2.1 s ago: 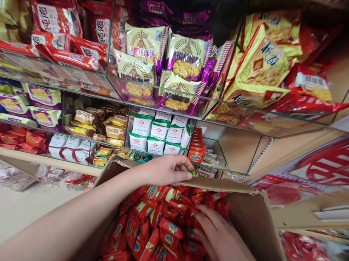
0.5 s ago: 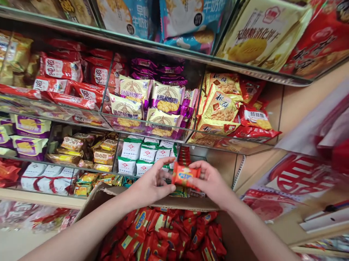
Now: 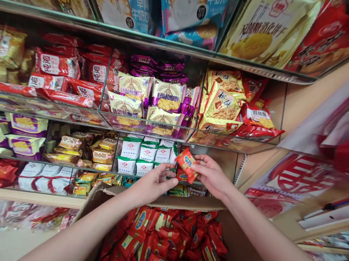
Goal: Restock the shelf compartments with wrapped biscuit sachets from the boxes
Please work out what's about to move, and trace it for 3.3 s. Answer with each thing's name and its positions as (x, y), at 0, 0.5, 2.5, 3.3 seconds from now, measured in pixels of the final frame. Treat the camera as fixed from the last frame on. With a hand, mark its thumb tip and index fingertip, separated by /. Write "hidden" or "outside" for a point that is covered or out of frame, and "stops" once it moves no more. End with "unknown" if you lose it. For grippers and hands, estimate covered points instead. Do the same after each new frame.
red biscuit sachet: (187, 164) (196, 167) (184, 172) (189, 173)
left hand: (177, 180)/(176, 170) (177, 182)/(178, 178) (181, 195)/(181, 193) (181, 189)/(182, 189)
right hand: (191, 166)/(194, 159) (192, 165)/(199, 161) (182, 173)/(181, 154) (196, 255)/(185, 243)

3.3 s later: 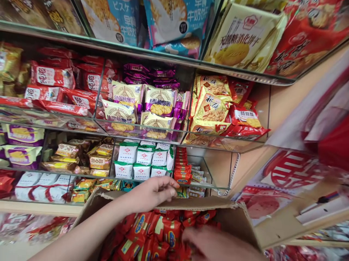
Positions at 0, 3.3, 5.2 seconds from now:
left hand: (177, 191)/(179, 191) (178, 196)/(179, 196) (177, 198)/(178, 198)
right hand: (194, 256)/(183, 244) (191, 159)/(191, 157) unknown

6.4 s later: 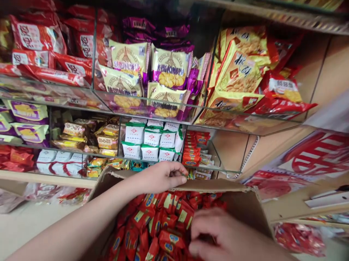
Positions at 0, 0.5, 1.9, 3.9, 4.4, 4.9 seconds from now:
red biscuit sachet: hidden (179, 225) (200, 139) (203, 141) stops
left hand: (188, 180)/(189, 179) (191, 184)/(192, 182) (188, 180)/(188, 180) (189, 184)/(188, 181) (187, 187)/(189, 182) (189, 183)/(190, 180)
right hand: (192, 232)/(190, 232) (184, 224)/(187, 230) (200, 145)/(203, 135) (206, 140)/(206, 136) unknown

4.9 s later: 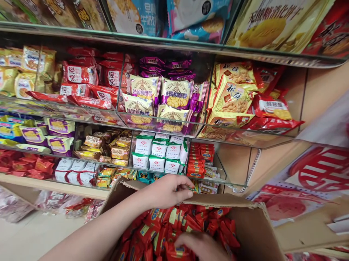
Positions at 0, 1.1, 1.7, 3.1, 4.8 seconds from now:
red biscuit sachet: hidden (197, 186) (213, 154) (208, 154) (208, 154)
left hand: (194, 192)/(196, 190) (193, 192)/(194, 169) (193, 184)/(193, 181) (193, 193)/(194, 190) (191, 182)/(190, 164)

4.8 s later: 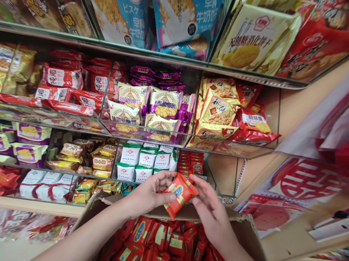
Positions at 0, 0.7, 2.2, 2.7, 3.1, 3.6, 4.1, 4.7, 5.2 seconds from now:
red biscuit sachet: (179, 195) (205, 166) (197, 165) (197, 165) (197, 165) (197, 165) (197, 165) hidden hidden
red biscuit sachet: hidden hidden hidden hidden hidden (183, 187) (191, 193) (206, 165) (204, 164)
left hand: (178, 197)/(179, 175) (180, 202)/(181, 194) (178, 207)/(181, 206) (181, 209)/(182, 206) (175, 186)/(183, 196) (181, 203)/(183, 185) (180, 200)/(184, 188) (178, 209)/(183, 202) (178, 210)/(182, 203)
right hand: (195, 197)/(192, 177) (209, 165)/(211, 158) (194, 217)/(195, 226) unknown

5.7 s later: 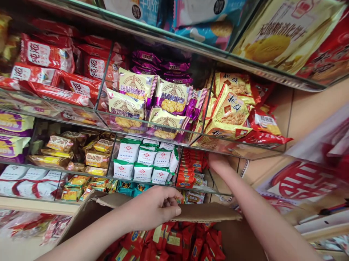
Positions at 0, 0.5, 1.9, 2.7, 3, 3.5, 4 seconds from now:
red biscuit sachet: hidden hidden (186, 189) (194, 177) (204, 165) (202, 165) (199, 170)
left hand: (182, 209)/(185, 204) (184, 211)/(186, 204) (182, 194)/(186, 179) (182, 190)/(177, 181) (182, 199)/(182, 193) (184, 205)/(184, 201) (183, 206)/(184, 203)

